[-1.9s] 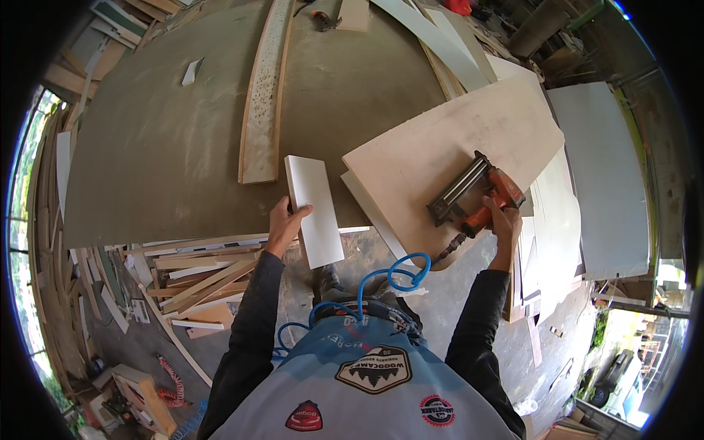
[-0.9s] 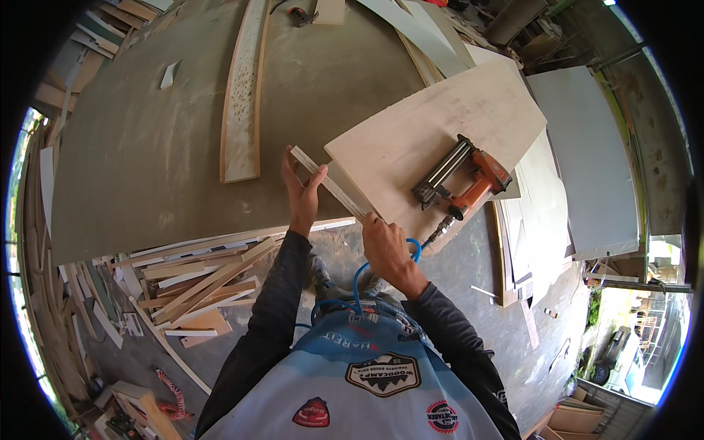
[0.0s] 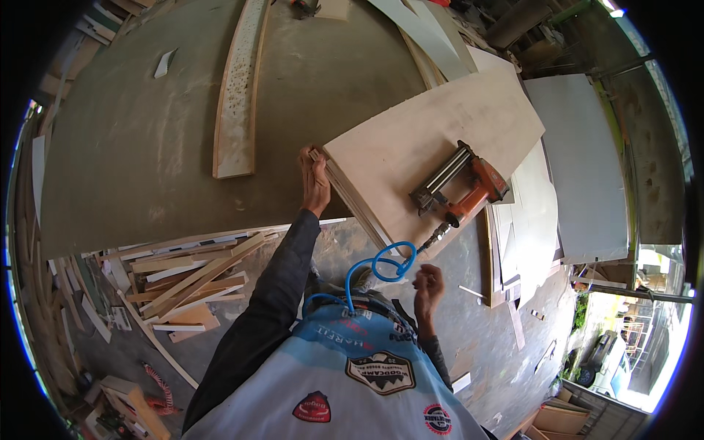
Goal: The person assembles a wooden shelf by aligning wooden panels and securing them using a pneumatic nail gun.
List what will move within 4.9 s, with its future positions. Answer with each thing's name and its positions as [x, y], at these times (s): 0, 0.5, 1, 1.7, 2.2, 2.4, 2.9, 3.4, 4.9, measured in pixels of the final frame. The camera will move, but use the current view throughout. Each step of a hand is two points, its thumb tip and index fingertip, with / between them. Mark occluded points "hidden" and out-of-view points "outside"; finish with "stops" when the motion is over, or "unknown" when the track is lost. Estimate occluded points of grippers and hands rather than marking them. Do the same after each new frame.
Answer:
orange pneumatic nail gun: [464, 188] [464, 188] [464, 188] [464, 188] [464, 188] [464, 188] [467, 185] [459, 202] [362, 164]
small white-faced wooden panel: [352, 203] [355, 203] [358, 203] [360, 202] [362, 203] [361, 204] [360, 204] [362, 203] [346, 189]
left hand: [317, 156]/[318, 148] [323, 151]/[325, 143] [319, 141]/[325, 144] [332, 159]/[328, 145] [332, 159]/[330, 148] [332, 159]/[329, 148] [333, 157]/[330, 149] [333, 156]/[331, 149] [339, 159]/[336, 151]
right hand: [421, 273]/[421, 268] [381, 256]/[391, 246] [393, 250]/[393, 248] [390, 251]/[387, 249] [408, 267]/[409, 261] [459, 259]/[456, 259] [467, 194]/[474, 202] [468, 206]/[471, 201] [369, 174]/[371, 179]

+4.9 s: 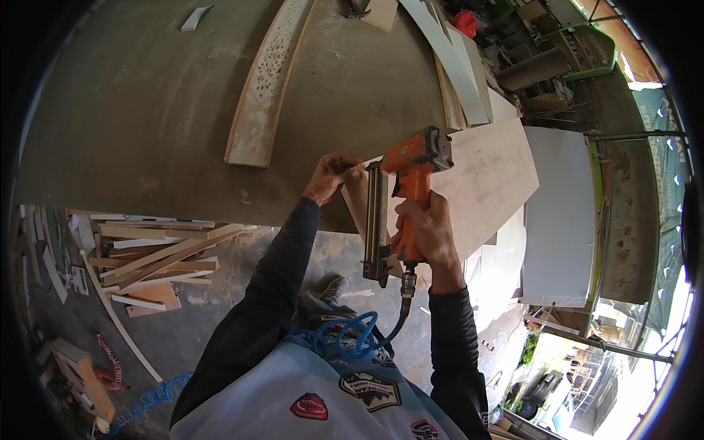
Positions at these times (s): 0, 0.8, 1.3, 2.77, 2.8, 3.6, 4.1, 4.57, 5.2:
orange pneumatic nail gun: [403, 196] [403, 193] [404, 199] [464, 231] [463, 232] [455, 239] [448, 271] [442, 281] [441, 283]
left hand: [359, 174]/[357, 165] [357, 174]/[356, 164] [355, 171]/[355, 163] [338, 234]/[342, 240] [347, 241]/[350, 249] [379, 255]/[382, 246] stops
right hand: [403, 205]/[400, 209] [401, 202]/[400, 211] [401, 209]/[399, 217] [471, 236]/[462, 228] [470, 237]/[462, 228] [463, 243]/[455, 239] [447, 289]/[438, 273] [447, 300]/[434, 280] [444, 303]/[432, 280]

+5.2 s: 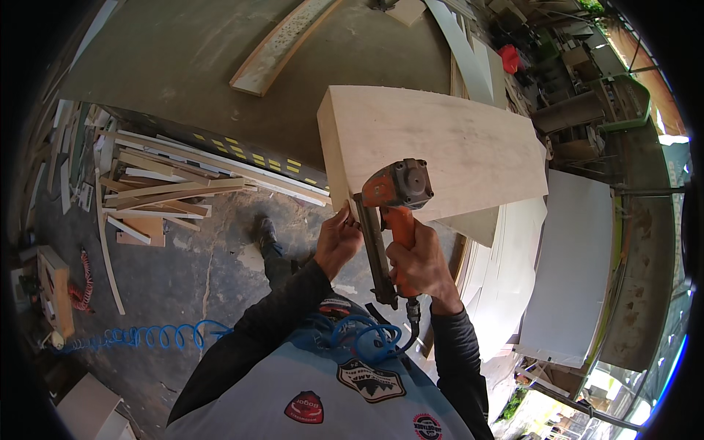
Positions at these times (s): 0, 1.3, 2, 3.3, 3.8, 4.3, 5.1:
orange pneumatic nail gun: [394, 218] [393, 212] [387, 204] [375, 207] [374, 200] [374, 196] [367, 171]
left hand: [344, 204]/[352, 199] [345, 204]/[353, 201] [338, 150]/[344, 172] stops
right hand: [396, 249]/[388, 223] [395, 242]/[388, 219] [379, 222]/[380, 215] [359, 221]/[363, 220] [359, 214]/[363, 211] [359, 209]/[362, 207] [353, 182]/[355, 184]

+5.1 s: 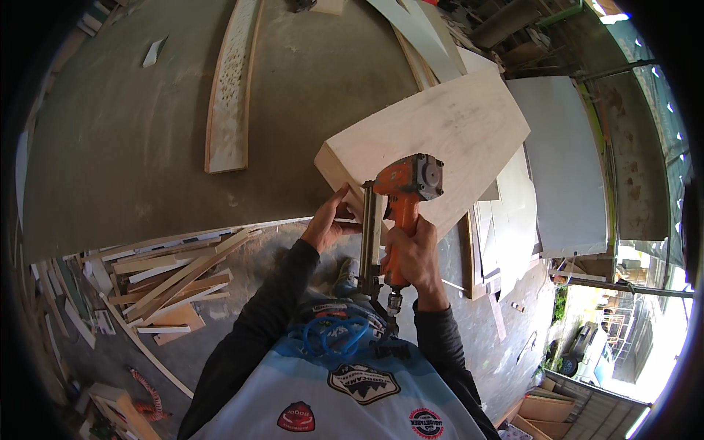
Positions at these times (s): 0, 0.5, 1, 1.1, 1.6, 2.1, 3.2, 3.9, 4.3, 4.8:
orange pneumatic nail gun: [397, 214] [394, 208] [392, 203] [387, 196] [382, 192] [383, 194] [187, 196] [168, 192] [181, 203] [181, 203]
small white-faced wooden panel: [342, 185] [343, 186] [342, 186] [339, 184] [337, 181] [337, 181] [337, 196] [314, 188] hidden hidden
plywood shelf unit: [427, 148] [427, 148] [427, 148] [427, 148] [427, 148] [427, 148] [427, 148] [437, 148] [438, 148] [468, 206]
left hand: [345, 185]/[358, 199] [341, 186]/[361, 202] [343, 190]/[358, 204] [343, 191]/[358, 203] [347, 198]/[358, 201] [346, 199]/[357, 203] [170, 196]/[169, 206] [153, 185]/[141, 191] [311, 117]/[297, 111] [394, 226]/[366, 230]
right hand: [392, 232]/[390, 228] [388, 229]/[387, 228] [384, 224]/[385, 225] [380, 219]/[381, 220] [375, 212]/[377, 214] [375, 214]/[377, 217] [293, 258]/[288, 254] [411, 212]/[403, 206] [411, 216]/[408, 204] [419, 287]/[412, 286]

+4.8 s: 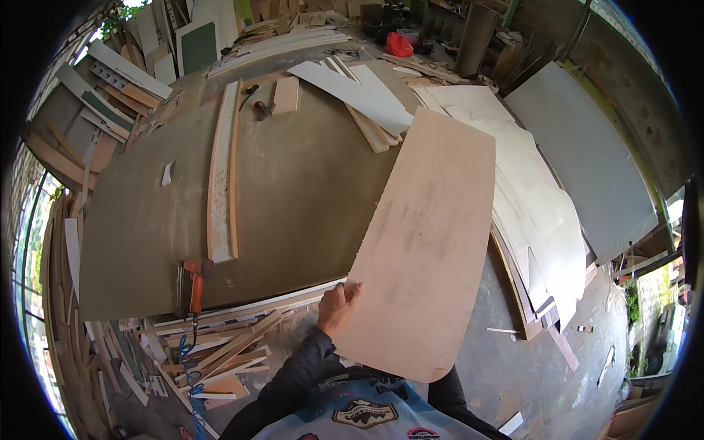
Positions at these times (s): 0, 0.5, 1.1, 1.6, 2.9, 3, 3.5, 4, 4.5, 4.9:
small white-faced wooden panel: hidden hidden hidden [332, 347] [317, 270] [315, 269] [315, 263] stops
plywood shelf unit: [424, 247] [417, 293] [355, 288] [313, 229] [291, 189] [289, 187] [288, 182] [290, 176] [297, 183] [297, 183]
left hand: [363, 286]/[345, 294] [375, 359]/[359, 363] [304, 333]/[315, 338] [287, 291]/[303, 296] [341, 277]/[288, 277] [339, 277]/[288, 276] [334, 274]/[289, 271] [337, 267]/[291, 267] [274, 291]/[248, 279] [210, 293]/[193, 289]
right hand: [438, 342]/[432, 341] [445, 354]/[439, 355] [429, 311]/[427, 311] [345, 244]/[361, 248] [308, 166]/[324, 165] [306, 165]/[323, 164] [307, 161]/[323, 161] [324, 159]/[332, 166] [389, 289]/[384, 299] [287, 329]/[294, 332]

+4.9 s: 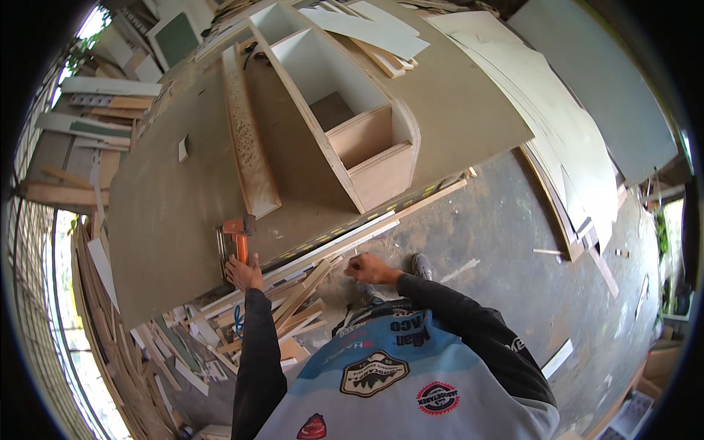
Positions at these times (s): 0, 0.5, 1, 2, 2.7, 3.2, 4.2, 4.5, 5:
orange pneumatic nail gun: [234, 241] [260, 268] [436, 241] [463, 201] [450, 191] [449, 189] [445, 191] [467, 158] [469, 153]
left hand: [254, 256]/[235, 256] [275, 283]/[271, 288] [424, 274]/[415, 253] [383, 170]/[407, 119] [390, 174]/[400, 118] [394, 170]/[393, 108] [390, 169]/[383, 111] [391, 165]/[390, 115] [395, 164]/[394, 114]
right hand: [346, 272]/[353, 274] [327, 284]/[329, 278] [418, 259]/[412, 258] [460, 192]/[456, 196] [445, 173]/[439, 182] [445, 175]/[438, 183] [441, 177]/[434, 189] [465, 142]/[453, 158] [464, 134]/[453, 151]

